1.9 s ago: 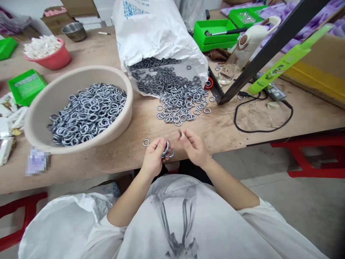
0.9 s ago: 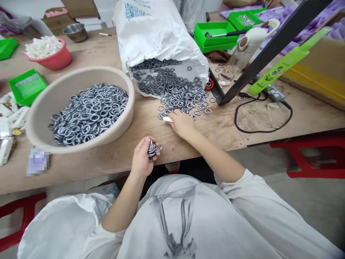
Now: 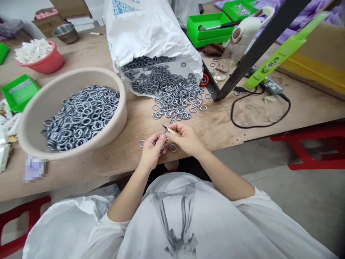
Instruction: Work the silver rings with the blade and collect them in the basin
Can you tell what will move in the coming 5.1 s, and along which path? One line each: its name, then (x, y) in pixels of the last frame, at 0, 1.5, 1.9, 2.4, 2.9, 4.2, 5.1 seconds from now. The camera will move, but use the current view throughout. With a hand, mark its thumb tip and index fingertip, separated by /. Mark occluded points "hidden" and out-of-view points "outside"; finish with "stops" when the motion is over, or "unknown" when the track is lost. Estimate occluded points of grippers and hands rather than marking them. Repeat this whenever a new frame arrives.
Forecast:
small blade with cream handle: (171, 130) (172, 137) (172, 151) (178, 127) (174, 138) (172, 129) (136, 129)
bunch of silver rings: (162, 142) (162, 153) (164, 153) (168, 153) (161, 154) (160, 158) (95, 117)
single silver ring: (142, 144) (142, 144) (142, 144) (142, 144) (142, 144) (142, 144) (128, 135)
left hand: (167, 135)/(164, 141) (168, 145)/(166, 154) (170, 148)/(167, 157) (172, 151)/(170, 157) (168, 143)/(167, 151) (165, 145)/(163, 155) (100, 115)/(98, 107)
right hand: (165, 135)/(166, 132) (164, 144)/(169, 146) (166, 155)/(177, 153) (172, 134)/(181, 140) (164, 143)/(161, 145) (169, 134)/(174, 141) (126, 133)/(128, 129)

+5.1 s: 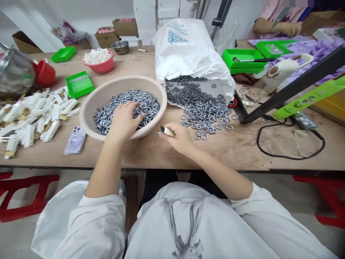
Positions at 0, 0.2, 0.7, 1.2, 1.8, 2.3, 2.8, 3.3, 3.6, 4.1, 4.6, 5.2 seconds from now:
small blade with cream handle: (168, 131) (149, 103) (220, 106) (208, 128) (203, 139) (195, 145) (204, 141) (200, 145) (208, 141) (201, 138) (201, 142) (210, 136)
bunch of silver rings: hidden hidden hidden (184, 132) (188, 148) (188, 148) (185, 147) (189, 145) (197, 142) (194, 141) (193, 140) (197, 143)
left hand: (142, 113)/(142, 106) (135, 111)/(134, 108) (188, 129)/(188, 119) (185, 132)/(186, 130) (194, 139)/(193, 145) (195, 141)/(189, 149) (190, 139)/(188, 146) (182, 133)/(184, 136) (193, 148)/(194, 142) (197, 141)/(194, 140) (197, 141)/(192, 141) (201, 143)/(196, 143)
right hand: (159, 132)/(160, 129) (146, 105)/(146, 102) (215, 106)/(215, 104) (202, 128)/(200, 126) (196, 139)/(192, 141) (194, 145)/(194, 149) (196, 140)/(196, 141) (190, 145)/(191, 148) (198, 140)/(197, 143) (194, 138)/(194, 138) (194, 143)/(192, 143) (203, 139)/(201, 143)

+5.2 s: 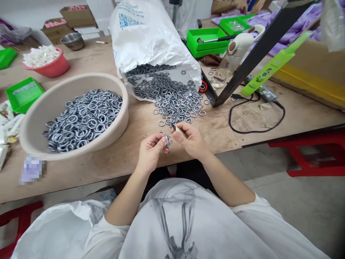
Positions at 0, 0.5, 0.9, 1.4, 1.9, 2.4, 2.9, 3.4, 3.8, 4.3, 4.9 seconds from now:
small blade with cream handle: (178, 129) (173, 144) (169, 144) (179, 121) (164, 133) (165, 139) (162, 148) (160, 123) (163, 140) (162, 150) (174, 129)
bunch of silver rings: (167, 140) (168, 144) (161, 138) (164, 146) (140, 147) (154, 143) (157, 146) (149, 152) (154, 142) (157, 147) (149, 151)
left hand: (169, 139)/(168, 138) (172, 144)/(171, 143) (165, 136)/(163, 136) (166, 143)/(164, 144) (139, 147)/(140, 140) (157, 141)/(159, 147) (159, 143)/(157, 153) (152, 147)/(155, 143) (154, 139)/(156, 147) (159, 139)/(157, 150) (152, 145)/(153, 142)
right hand: (170, 134)/(172, 138) (171, 143)/(177, 148) (166, 146)/(174, 150) (174, 128)/(178, 136) (163, 135)/(163, 132) (155, 140)/(159, 142) (160, 151)/(170, 157) (161, 125)/(162, 123) (155, 141)/(160, 144) (158, 153)/(166, 157) (173, 132)/(175, 131)

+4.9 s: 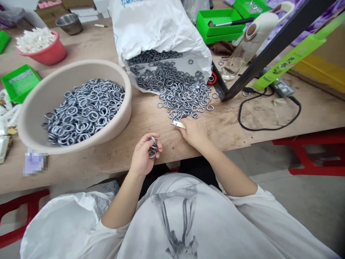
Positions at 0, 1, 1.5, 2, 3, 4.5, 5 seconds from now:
small blade with cream handle: (178, 124) (171, 135) (170, 144) (170, 120) (175, 146) (175, 143) (177, 125)
bunch of silver rings: (153, 147) (163, 142) (165, 144) (151, 147) (165, 148) (167, 145) (170, 152)
left hand: (156, 141)/(158, 137) (164, 133)/(164, 146) (165, 138)/(164, 150) (154, 139)/(158, 137) (169, 141)/(166, 149) (169, 136)/(166, 147) (172, 146)/(169, 157)
right hand: (178, 127)/(179, 126) (168, 136)/(172, 144) (167, 145)/(179, 152) (171, 124)/(172, 123) (172, 147)/(181, 152) (172, 145)/(182, 150) (173, 128)/(178, 131)

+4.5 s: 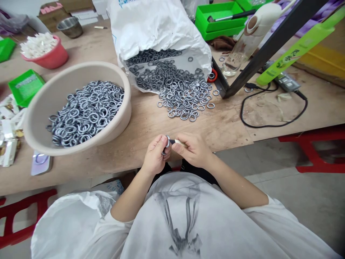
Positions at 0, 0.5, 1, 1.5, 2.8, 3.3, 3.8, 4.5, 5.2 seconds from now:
small blade with cream handle: (175, 142) (177, 124) (176, 119) (172, 143) (182, 133) (173, 144) (175, 113) (171, 143) (185, 116)
bunch of silver rings: (167, 144) (169, 152) (156, 146) (164, 144) (166, 151) (166, 149) hidden hidden hidden
left hand: (168, 135)/(166, 146) (171, 145)/(169, 157) (157, 131)/(159, 136) (166, 134)/(165, 144) (171, 138)/(170, 149) (172, 141)/(170, 152) unknown
right hand: (172, 144)/(182, 149) (173, 127)/(178, 130) (165, 121)/(168, 125) (167, 145)/(176, 148) (173, 136)/(170, 138) (169, 142)/(179, 148) (177, 116)/(176, 115) (170, 143)/(175, 146) (182, 119)/(183, 120)

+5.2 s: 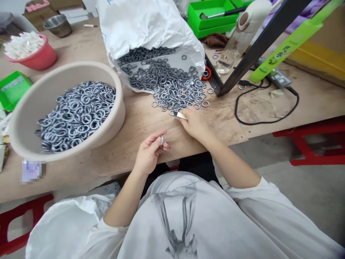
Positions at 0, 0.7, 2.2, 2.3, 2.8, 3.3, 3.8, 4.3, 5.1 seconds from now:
small blade with cream handle: (180, 115) (177, 138) (169, 138) (166, 141) (162, 148) (172, 114) (165, 138) (167, 127) (169, 129)
bunch of silver rings: (161, 140) (163, 142) (152, 142) (153, 143) (158, 143) (153, 148) (156, 145) (162, 155) (158, 138)
left hand: (164, 138)/(166, 135) (165, 137)/(164, 145) (153, 137)/(156, 147) (154, 137)/(155, 147) (159, 139)/(157, 151) (156, 144)/(159, 141) (157, 137)/(157, 147) (161, 146)/(160, 154) (157, 133)/(160, 137)
right hand: (177, 119)/(178, 119) (168, 143)/(172, 144) (159, 144)/(168, 146) (162, 144)/(169, 149) (159, 150)/(168, 153) (173, 118)/(175, 114) (157, 145)/(161, 144) (165, 128)/(171, 136) (157, 134)/(161, 135)

